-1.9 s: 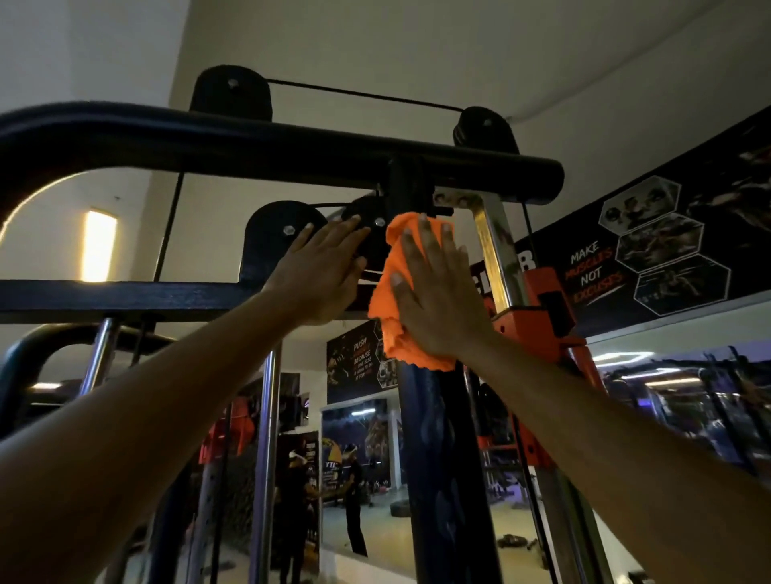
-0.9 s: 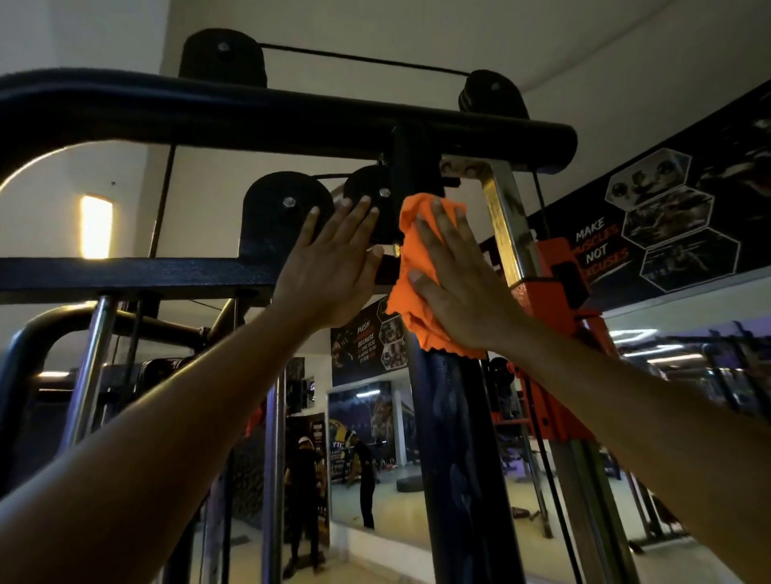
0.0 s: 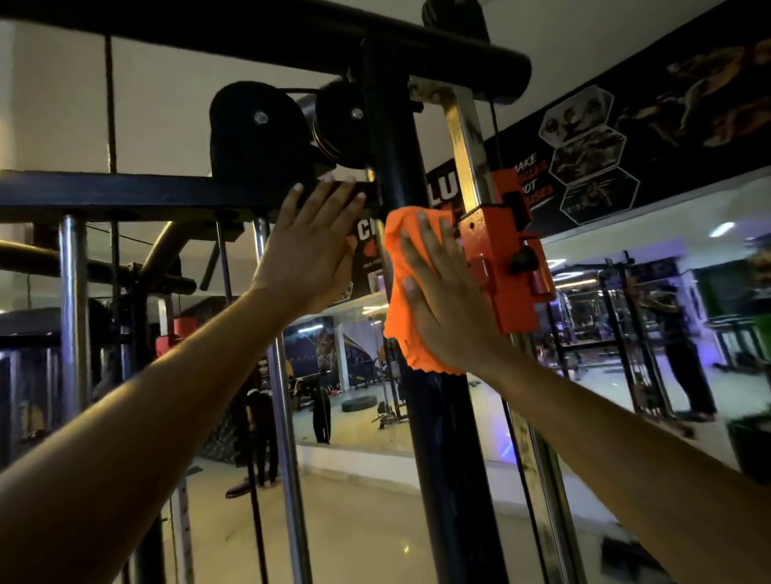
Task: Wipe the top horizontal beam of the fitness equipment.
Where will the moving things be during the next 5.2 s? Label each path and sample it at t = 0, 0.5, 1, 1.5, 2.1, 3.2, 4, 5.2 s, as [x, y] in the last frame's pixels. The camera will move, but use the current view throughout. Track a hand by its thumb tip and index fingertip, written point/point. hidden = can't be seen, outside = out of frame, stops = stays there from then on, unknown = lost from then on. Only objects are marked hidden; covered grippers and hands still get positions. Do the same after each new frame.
orange cleaning cloth: [419, 289] [421, 359] [428, 372] [446, 425] [442, 423] [435, 403] [468, 577] [459, 522]
left hand: [356, 237]/[358, 193] [377, 259]/[380, 254] [392, 271]/[398, 267] [398, 298]/[399, 288] [402, 322]/[403, 315] [410, 347]/[403, 345] [420, 431]/[418, 408] [432, 455]/[416, 437]
right hand: [408, 275]/[410, 225] [409, 347]/[428, 291] [411, 359]/[431, 302] [427, 413]/[450, 356] [425, 401]/[449, 347] [426, 381]/[444, 332] [449, 559]/[478, 493] [444, 507]/[466, 449]

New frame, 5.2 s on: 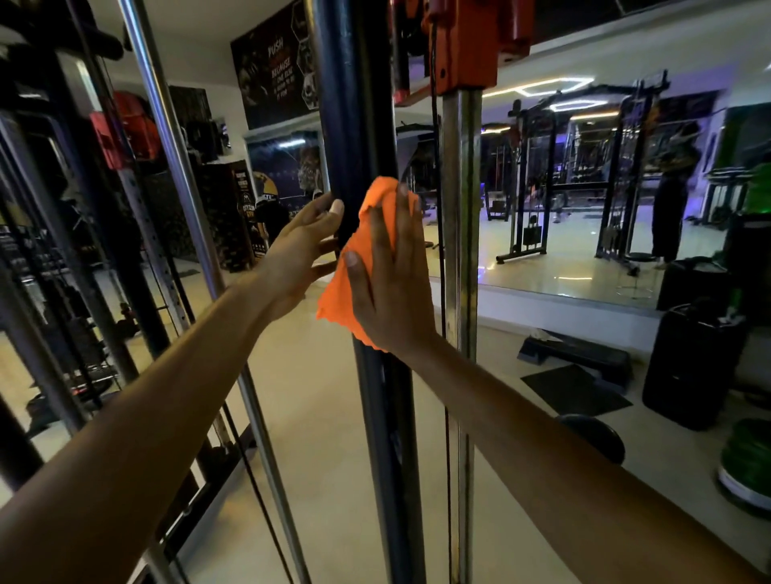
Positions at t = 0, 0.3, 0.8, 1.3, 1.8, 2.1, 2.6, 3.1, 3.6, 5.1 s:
orange cleaning cloth: [367, 265] [378, 317] [384, 373] [386, 400] [387, 426] [378, 379] [393, 414] [399, 460] [407, 518] outside
left hand: [347, 204]/[341, 197] [347, 211]/[338, 203] [349, 257]/[347, 241] [354, 296]/[352, 276] [357, 334]/[360, 317] [360, 351]/[362, 336] [374, 390]/[384, 390] [369, 433]/[371, 419] [383, 480]/[382, 464] [394, 583]/[385, 549]
right hand: [355, 253]/[384, 205] [360, 310]/[387, 262] [369, 372]/[398, 331] [370, 400]/[400, 360] [376, 428]/[401, 389] [368, 381]/[404, 341] [379, 426]/[410, 384] [387, 473]/[407, 436] [399, 532]/[406, 486] outside

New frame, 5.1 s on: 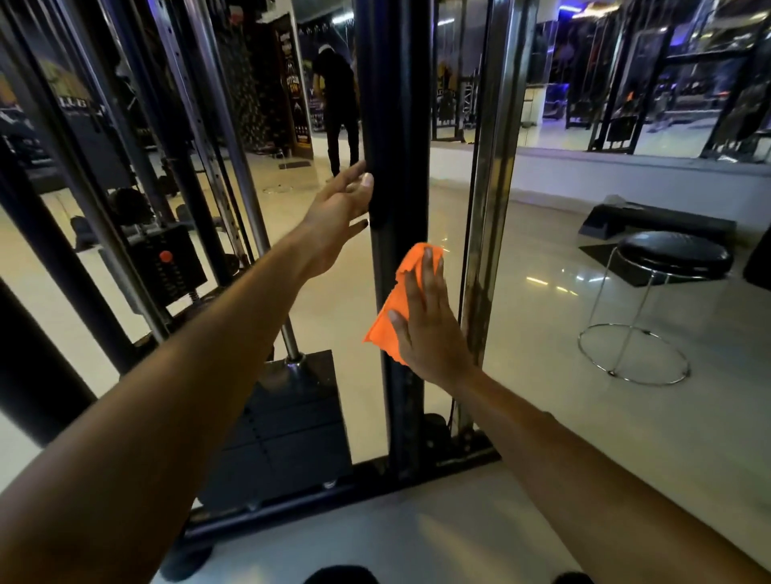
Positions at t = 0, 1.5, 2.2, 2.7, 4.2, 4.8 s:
orange cleaning cloth: [404, 303] [409, 377] [409, 430] [415, 436] [413, 470] [419, 473]
left hand: [375, 186]/[372, 167] [384, 341]/[393, 333] [386, 374]/[393, 364] [391, 401]/[391, 387] [394, 444]/[393, 430] [392, 444]/[395, 434]
right hand: [391, 305]/[413, 260] [393, 377]/[423, 346] [394, 436]/[417, 402] [404, 459]/[412, 429] [400, 474]/[424, 456] [407, 482]/[427, 459]

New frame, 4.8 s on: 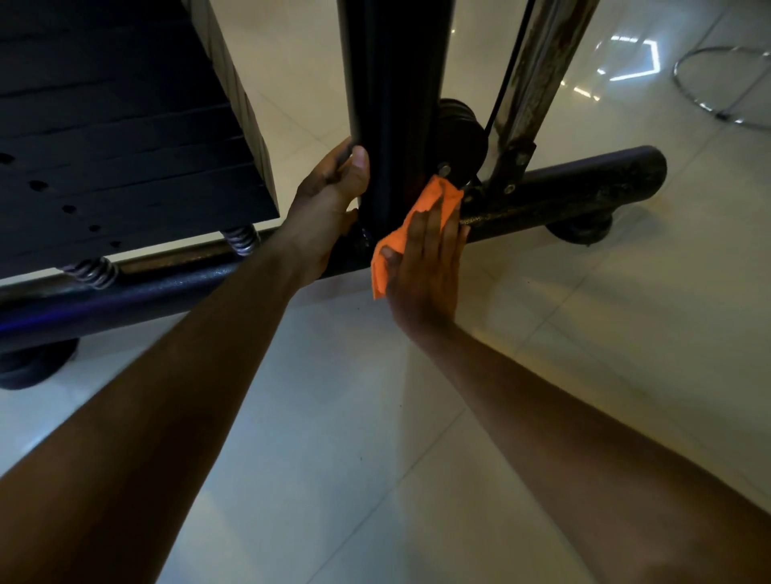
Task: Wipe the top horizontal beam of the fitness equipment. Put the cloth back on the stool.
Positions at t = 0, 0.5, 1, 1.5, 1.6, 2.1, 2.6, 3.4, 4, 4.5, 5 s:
orange cleaning cloth: [413, 231] [409, 225] [408, 229] [414, 233] [416, 233] [500, 280] hidden hidden hidden hidden outside
left hand: [363, 155]/[371, 150] [366, 152]/[373, 157] [373, 170]/[360, 181] [374, 165]/[368, 165] [375, 169]/[366, 165] [456, 233]/[421, 177] unknown
right hand: [391, 246]/[429, 208] [386, 232]/[430, 199] [390, 228]/[434, 196] [402, 238]/[433, 199] [412, 240]/[431, 200] [511, 281]/[503, 223] unknown

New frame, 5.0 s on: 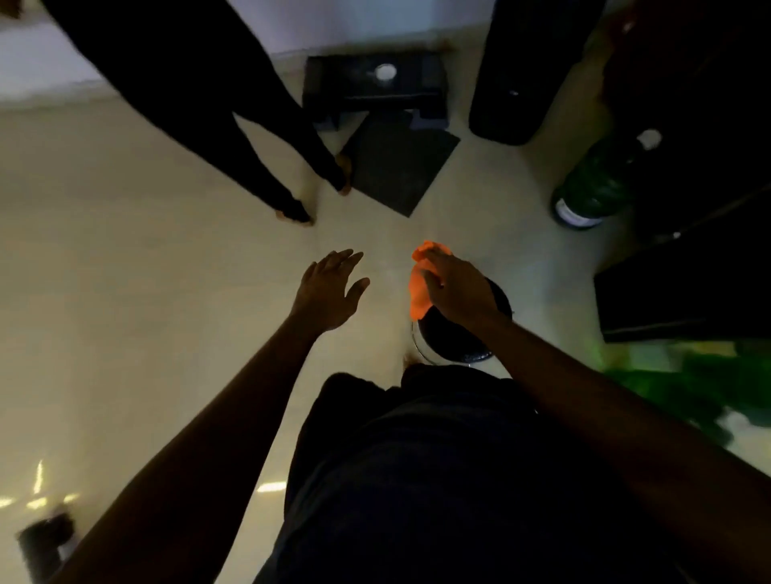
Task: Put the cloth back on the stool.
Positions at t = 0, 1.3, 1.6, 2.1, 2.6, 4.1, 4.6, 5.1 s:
orange cleaning cloth: [424, 279] [430, 336] [433, 307] [409, 274] [450, 300] [442, 279] [439, 280] [436, 266]
left hand: [364, 279]/[356, 251] [429, 324]/[448, 328] [445, 293]/[440, 297] [463, 271]/[474, 272] [478, 276]/[481, 298] [444, 263]/[473, 268] [455, 257]/[454, 251] [450, 253]/[464, 268]
right hand: [425, 271]/[422, 257] [431, 349]/[458, 347] [449, 324]/[455, 331] [443, 298]/[437, 284] [424, 266]/[454, 318] [434, 301]/[456, 319] [448, 312]/[446, 317] [436, 292]/[439, 296]

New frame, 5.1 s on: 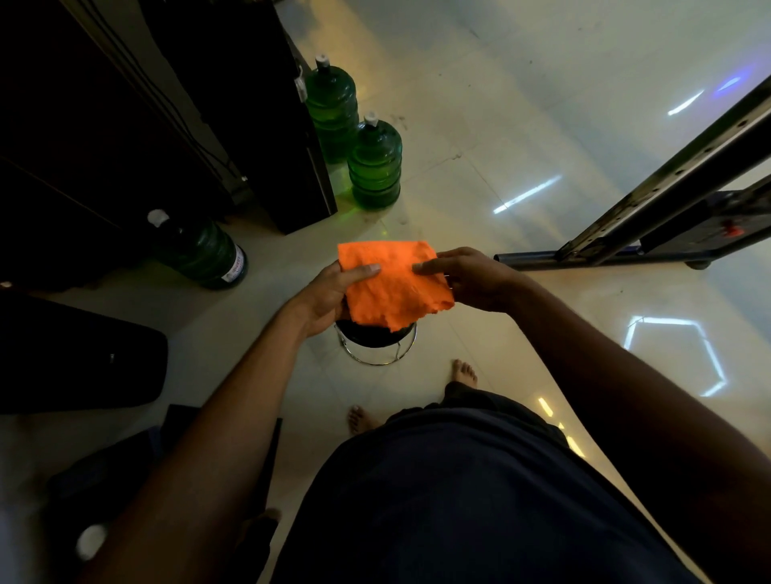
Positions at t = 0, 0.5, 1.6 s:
left hand: [382, 270]/[383, 262] [364, 291]/[359, 259] [377, 286]/[384, 300]
right hand: [421, 268]/[417, 270] [414, 274]/[409, 253] [389, 291]/[389, 289]

